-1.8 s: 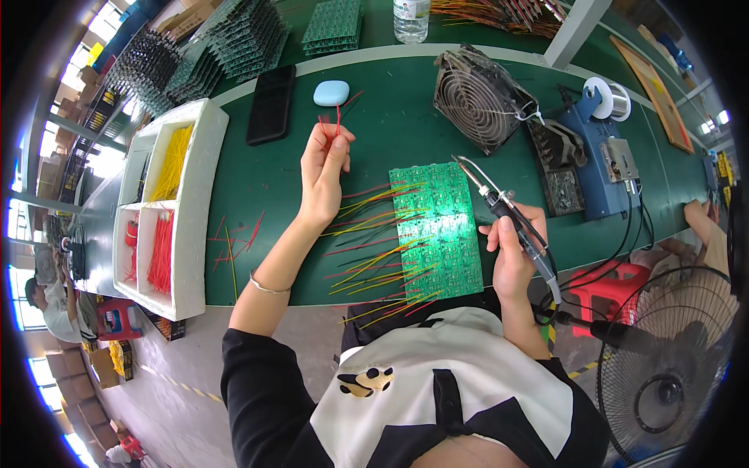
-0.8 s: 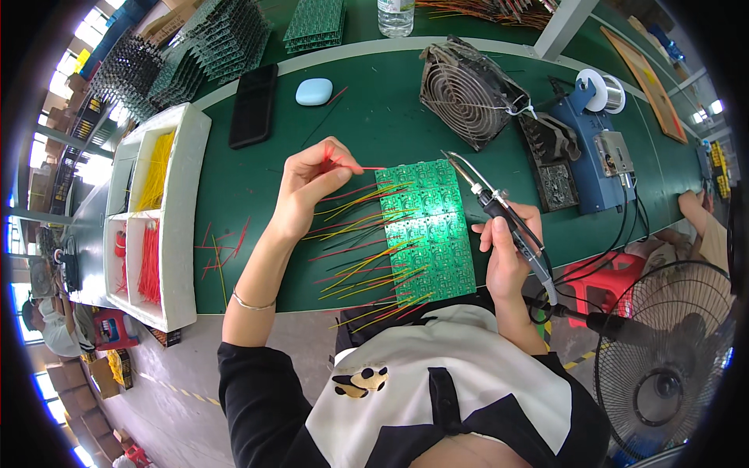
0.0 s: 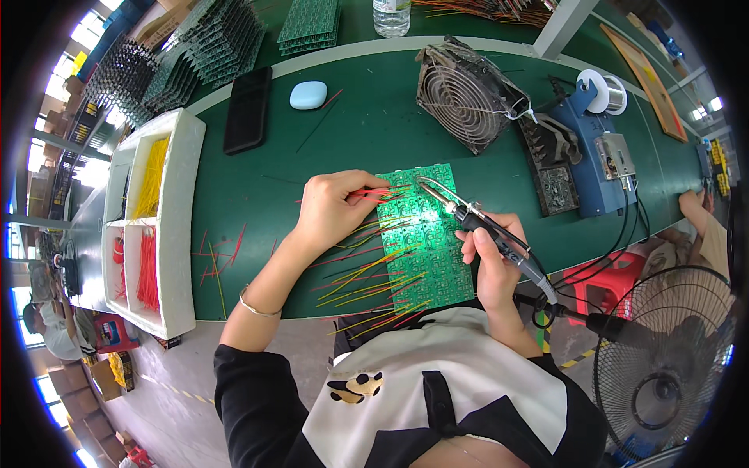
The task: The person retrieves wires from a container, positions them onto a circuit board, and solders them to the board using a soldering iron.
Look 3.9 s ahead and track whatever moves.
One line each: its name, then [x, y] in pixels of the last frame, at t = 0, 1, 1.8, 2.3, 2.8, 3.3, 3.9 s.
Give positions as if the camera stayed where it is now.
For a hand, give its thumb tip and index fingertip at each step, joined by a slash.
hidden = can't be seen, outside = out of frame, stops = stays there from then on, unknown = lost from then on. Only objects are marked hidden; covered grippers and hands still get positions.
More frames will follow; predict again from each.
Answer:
small bunch of red wires: [367, 193] [366, 203] [369, 200] [369, 198] [370, 198] [376, 187] [365, 172]
left hand: [376, 191]/[379, 184] [376, 193]/[377, 188] [376, 193]/[377, 188] [377, 192]/[378, 187] [376, 191]/[379, 186] [370, 190]/[377, 182] [367, 186]/[367, 176]

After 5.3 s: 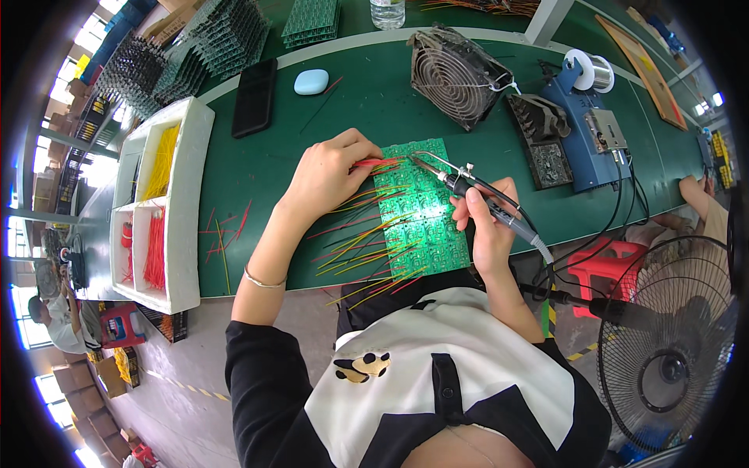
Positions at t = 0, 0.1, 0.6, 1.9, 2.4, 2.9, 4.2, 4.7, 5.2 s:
soldering iron with solder feed tube: [461, 186] [461, 186] [460, 187] hidden [461, 188] [460, 188] [462, 189] [473, 188] [489, 199]
small bunch of red wires: [372, 163] [371, 165] [364, 172] [367, 183] [367, 182] [371, 181] [370, 183] [359, 165] [347, 151]
left hand: [371, 165]/[372, 159] [371, 165]/[374, 159] [360, 169]/[369, 160] [367, 167]/[371, 162] [367, 169]/[371, 163] [367, 171]/[373, 162] [368, 166]/[375, 162] [364, 159]/[364, 146] [358, 166]/[353, 159]

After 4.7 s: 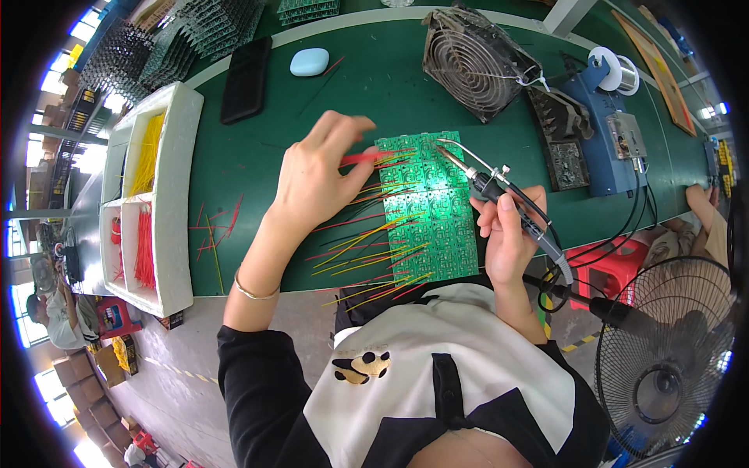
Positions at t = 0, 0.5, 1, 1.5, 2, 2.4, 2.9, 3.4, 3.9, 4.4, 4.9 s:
soldering iron with solder feed tube: [488, 188] [505, 201] [503, 201] [502, 202] [515, 193] [518, 194] [509, 198] [499, 208] [498, 209] [485, 210] [485, 212]
small bunch of red wires: [363, 158] [349, 143] [312, 155] [306, 180] [295, 212] [278, 229] [348, 199] [383, 176] [383, 177] [398, 178] [397, 180]
left hand: [368, 151]/[368, 137] [361, 161]/[356, 153] [333, 155]/[326, 153] [330, 183]/[315, 190] [330, 222]/[327, 224] [307, 225]/[306, 222] [361, 197]/[360, 197] [388, 181]/[390, 174] [386, 179]/[390, 170] [387, 183]/[396, 174] [386, 183]/[395, 174]
right hand: [504, 197]/[508, 199] [521, 212]/[523, 211] [518, 213]/[519, 211] [515, 214]/[519, 213] [528, 206]/[527, 208] [533, 207]/[529, 211] [519, 210]/[522, 210] [510, 221]/[517, 208] [512, 222]/[517, 211] [501, 220]/[505, 210] [501, 219]/[503, 213]

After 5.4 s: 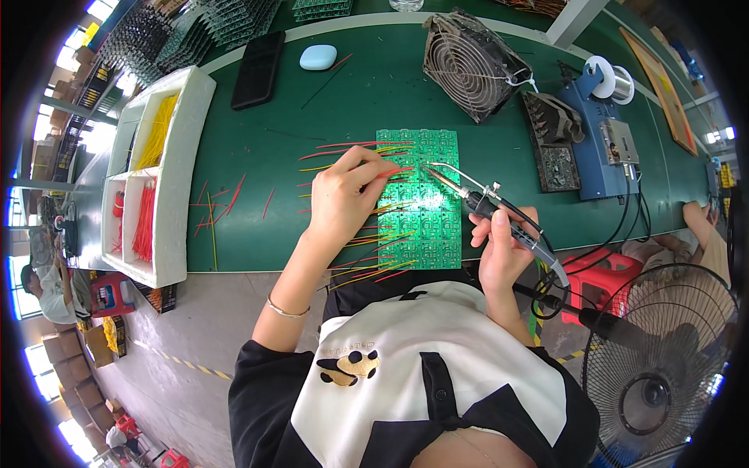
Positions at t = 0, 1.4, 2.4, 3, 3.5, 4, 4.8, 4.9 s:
green circuit board panel with wires: [419, 199] [405, 182] stops
small bunch of red wires: [393, 172] [365, 189] [363, 193] [365, 196] [366, 196] stops
left hand: [386, 174]/[392, 171] [372, 189]/[372, 183] [368, 194]/[368, 191] [370, 194]/[369, 189] [370, 193]/[371, 187] [372, 193]/[376, 185] stops

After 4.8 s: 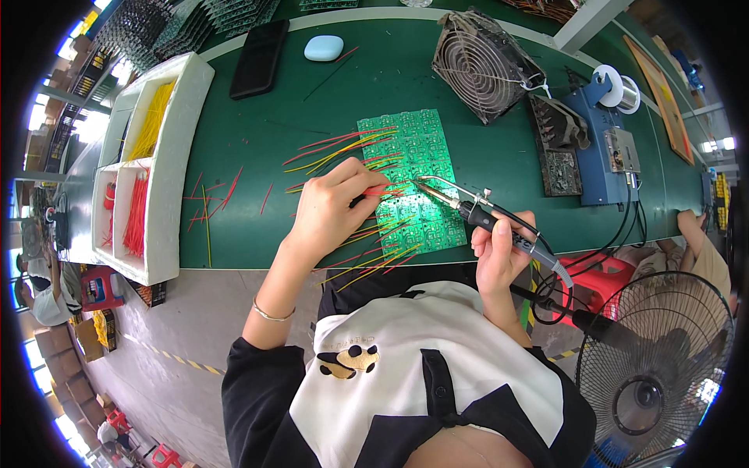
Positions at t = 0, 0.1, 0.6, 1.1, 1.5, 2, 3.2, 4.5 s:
soldering iron with solder feed tube: [477, 215] [477, 216] [483, 214] [473, 214] [450, 197] [515, 198] [484, 224] [468, 221]
green circuit board panel with wires: [412, 180] [412, 180] [412, 180] [411, 180] [393, 163] stops
small bunch of red wires: [376, 193] [375, 194] [380, 190] [358, 214] [339, 200] [329, 200] [362, 202] [374, 202]
left hand: [378, 190]/[382, 183] [378, 191]/[382, 183] [371, 191]/[379, 184] [360, 213]/[360, 202] [352, 199]/[344, 197] [345, 200]/[339, 196] [367, 200]/[373, 191] [367, 200]/[372, 193]
right hand: [502, 222]/[497, 217] [502, 222]/[497, 218] [511, 223]/[505, 219] [498, 229]/[493, 215] [475, 217]/[467, 198] [538, 220]/[531, 204] [513, 235]/[503, 223] [490, 229]/[486, 219]

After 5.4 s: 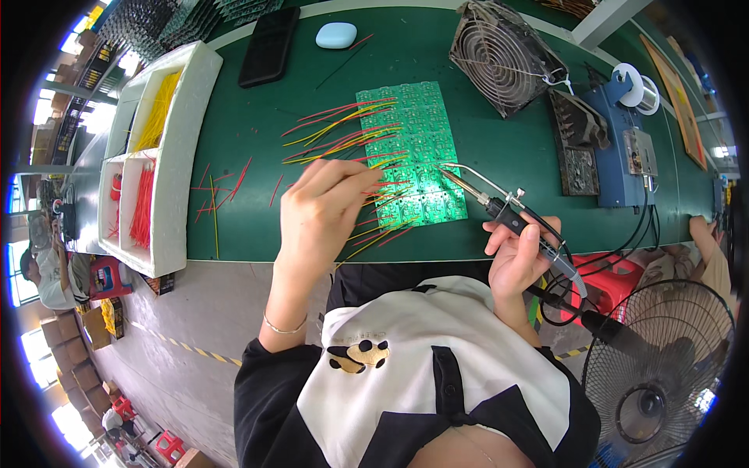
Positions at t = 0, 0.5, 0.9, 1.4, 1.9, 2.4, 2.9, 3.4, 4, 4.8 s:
soldering iron with solder feed tube: [504, 213] [468, 197] [489, 195] [506, 220] [498, 221] [493, 222] [491, 224] [483, 223] [482, 223] [503, 221]
green circuit board panel with wires: [411, 153] [409, 150] [401, 139] stops
small bunch of red wires: [371, 194] [358, 222] [372, 200] stops
left hand: [367, 185]/[377, 176] [358, 223]/[357, 208] [366, 202]/[375, 191] [369, 204]/[376, 198] [370, 200]/[379, 196] [370, 203]/[379, 195] [366, 208]/[378, 195] stops
right hand: [535, 229]/[524, 214] [482, 229]/[484, 200] [522, 225]/[500, 196] [543, 223]/[522, 220] [531, 226]/[517, 220] [525, 227]/[514, 221] [523, 227]/[513, 223] [514, 229]/[503, 223] [514, 228]/[502, 224] [540, 225]/[522, 223]

